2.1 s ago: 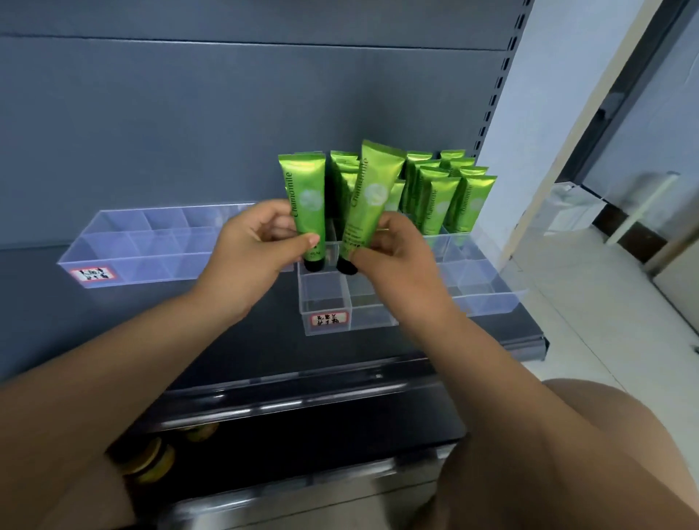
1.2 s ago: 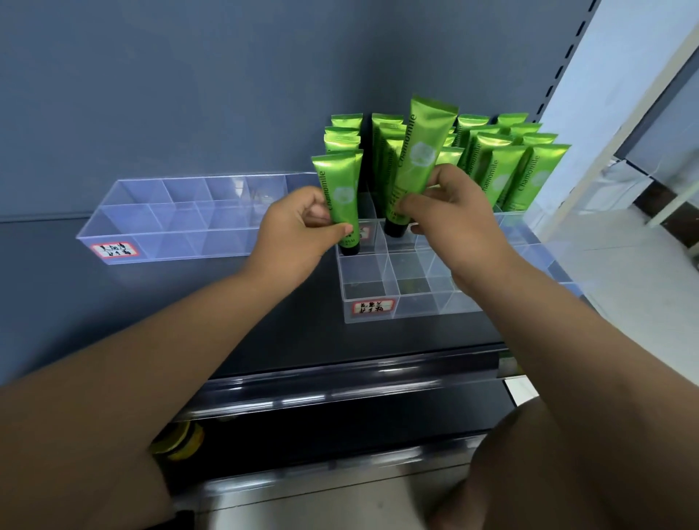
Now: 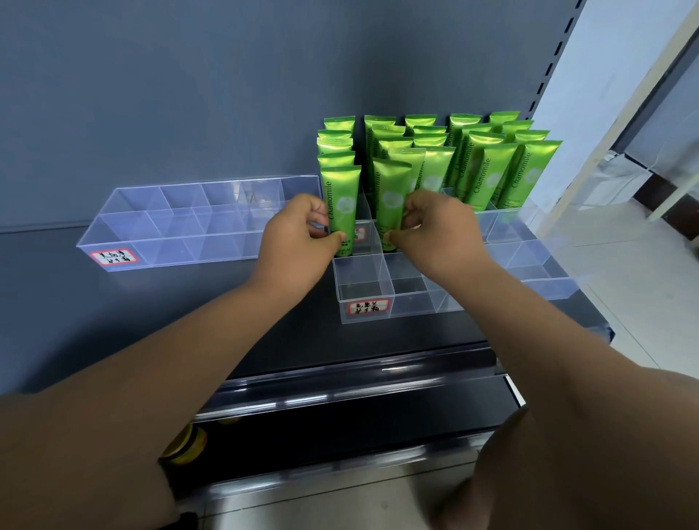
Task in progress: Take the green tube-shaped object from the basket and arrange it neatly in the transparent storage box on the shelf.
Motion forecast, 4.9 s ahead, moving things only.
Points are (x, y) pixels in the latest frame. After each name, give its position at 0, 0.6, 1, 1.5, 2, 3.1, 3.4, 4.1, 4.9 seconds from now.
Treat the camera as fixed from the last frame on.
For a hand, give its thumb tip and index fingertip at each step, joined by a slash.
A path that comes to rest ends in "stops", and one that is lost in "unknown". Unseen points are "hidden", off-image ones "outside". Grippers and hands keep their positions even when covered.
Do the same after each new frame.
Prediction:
green tube with black cap: (391, 200) (394, 202) (392, 201) (393, 203) (404, 205) (412, 198) stops
left hand: (342, 233)/(328, 217) (339, 229)/(327, 217) (338, 228)/(330, 218) (339, 224)/(332, 213) (336, 226)/(332, 218) (323, 233)/(287, 214) (207, 267)/(155, 212) outside outside
right hand: (391, 237)/(406, 226) (390, 236)/(403, 228) (397, 236)/(404, 222) (387, 228)/(411, 226) (403, 223)/(419, 219) (391, 245)/(400, 211) (247, 243)/(263, 179) outside outside

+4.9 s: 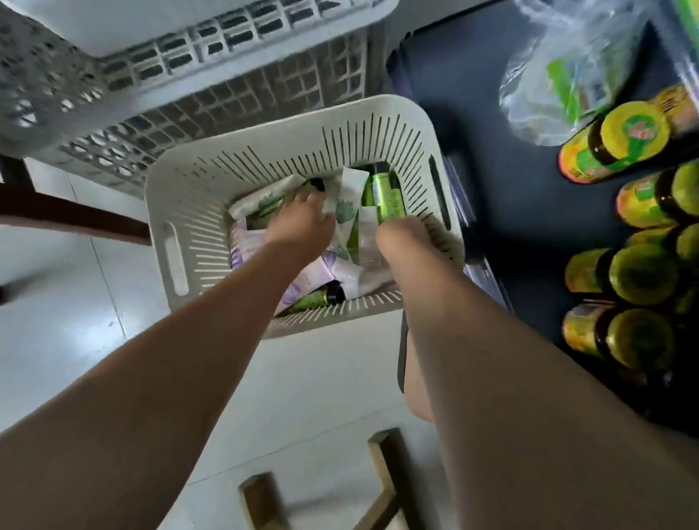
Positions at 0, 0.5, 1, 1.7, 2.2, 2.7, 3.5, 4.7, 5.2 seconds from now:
green tube with black cap: hidden hidden hidden (244, 187) (326, 167) (342, 121) hidden hidden hidden
green tube with black cap: (386, 197) (397, 206) (399, 217) (373, 198) (430, 169) (566, 124) hidden hidden hidden
left hand: (330, 212)/(320, 204) (326, 208)/(316, 193) (333, 207)/(324, 201) (221, 243)/(236, 239) (323, 227)/(312, 209) (361, 191)/(365, 219) unknown
right hand: (392, 225)/(394, 229) (381, 242)/(378, 237) (375, 234)/(371, 235) (397, 188)/(386, 209) (510, 107)/(457, 115) (666, 10)/outside unknown

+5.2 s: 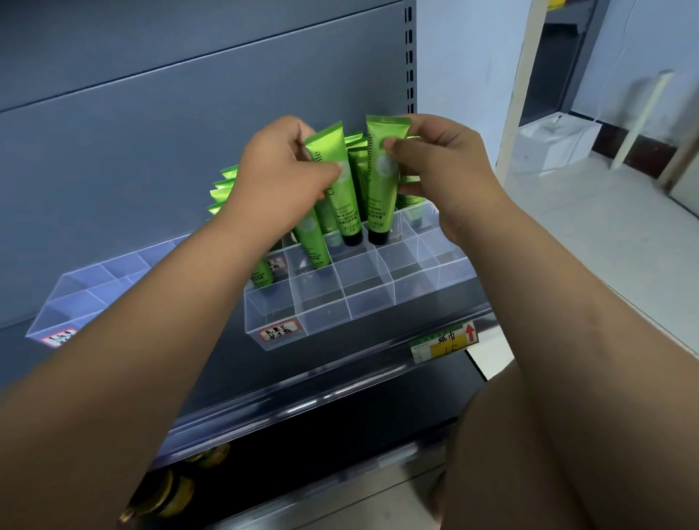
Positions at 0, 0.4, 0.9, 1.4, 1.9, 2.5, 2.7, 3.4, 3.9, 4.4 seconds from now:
green tube with black cap: (337, 182) (340, 188) (331, 219) (333, 217) (332, 218) (332, 218) (332, 218) (332, 218) (332, 218) hidden
green tube with black cap: (383, 178) (386, 184) (377, 191) (375, 191) (379, 199) (376, 207) (379, 206) (382, 205) (351, 206) hidden
left hand: (340, 167)/(320, 154) (342, 170)/(331, 153) (308, 183)/(330, 181) (309, 189)/(336, 172) (310, 191)/(335, 174) (307, 188)/(334, 175) (306, 183)/(335, 171) (276, 176)/(292, 171) (136, 307)/(96, 279) outside
right hand: (391, 149)/(384, 137) (394, 157)/(387, 142) (380, 162)/(373, 153) (378, 161)/(373, 154) (378, 176)/(376, 160) (387, 188)/(374, 167) (388, 186)/(374, 165) (399, 183)/(373, 164) (185, 274)/(193, 233) outside

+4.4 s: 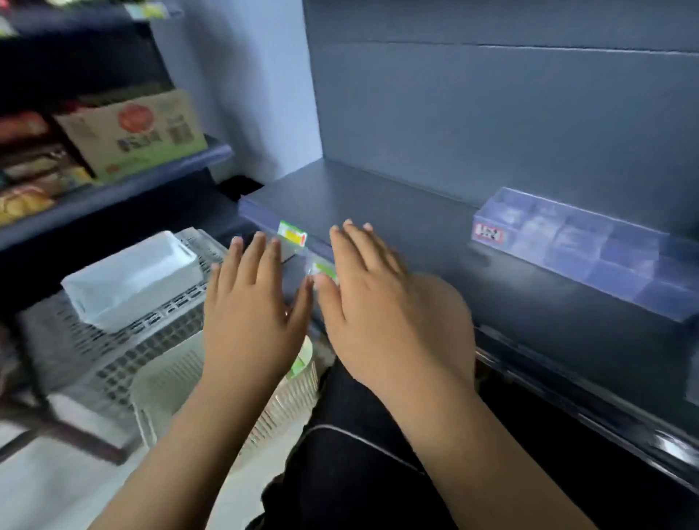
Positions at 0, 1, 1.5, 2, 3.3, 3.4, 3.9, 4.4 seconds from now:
green tube with black cap: hidden (235, 382) (236, 389) (238, 395) (162, 309) (165, 301) (263, 256) (305, 223)
green tube with black cap: hidden (273, 345) (286, 358) (280, 358) (234, 276) (240, 268) (286, 225) (331, 179)
left hand: (305, 280)/(269, 246) (225, 383)/(230, 374) (241, 398)/(240, 385) (234, 394)/(236, 382) (152, 303)/(154, 304) (159, 291)/(164, 292) (268, 241)/(270, 243) (310, 199)/(310, 209)
right hand: (323, 270)/(340, 226) (270, 366)/(272, 363) (281, 377)/(295, 379) (279, 375)/(287, 387) (236, 259)/(259, 258) (240, 253)/(260, 249) (280, 219)/(290, 213) (318, 176)/(323, 170)

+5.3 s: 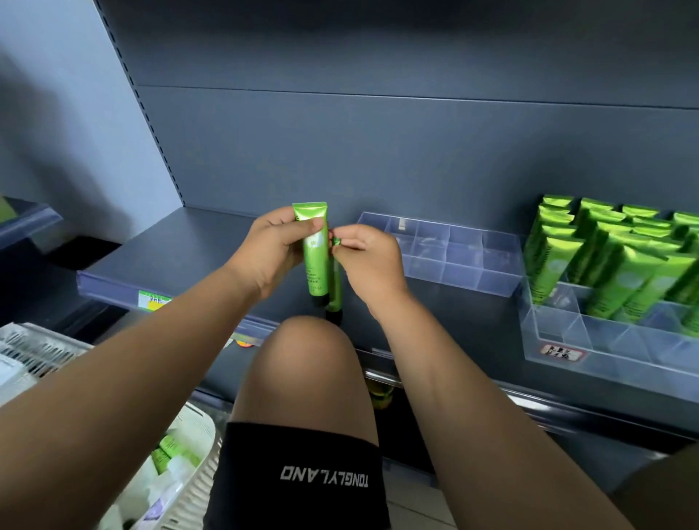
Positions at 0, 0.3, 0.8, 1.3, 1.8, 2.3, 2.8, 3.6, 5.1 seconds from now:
green tube with black cap: (315, 251) (323, 251) (452, 256) outside outside outside outside outside outside
green tube with black cap: (334, 280) (342, 279) (475, 268) outside outside outside outside outside hidden
left hand: (321, 225)/(324, 224) (329, 232)/(327, 234) (459, 217)/(460, 222) outside outside outside outside outside outside
right hand: (341, 253)/(329, 237) (356, 254)/(351, 248) (502, 231)/(490, 229) outside outside outside outside outside outside

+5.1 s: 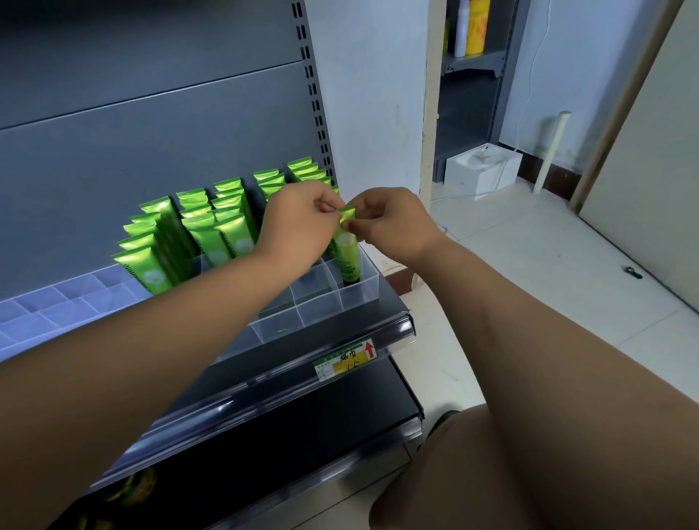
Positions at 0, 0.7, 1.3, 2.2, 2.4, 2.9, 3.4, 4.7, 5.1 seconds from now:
green tube with black cap: (346, 247) (340, 245) (333, 240) hidden hidden hidden hidden hidden hidden
left hand: (332, 216)/(345, 209) (334, 218)/(334, 210) (296, 234)/(276, 222) outside unknown
right hand: (346, 225)/(346, 216) (360, 218)/(346, 210) (325, 228)/(333, 178) outside unknown

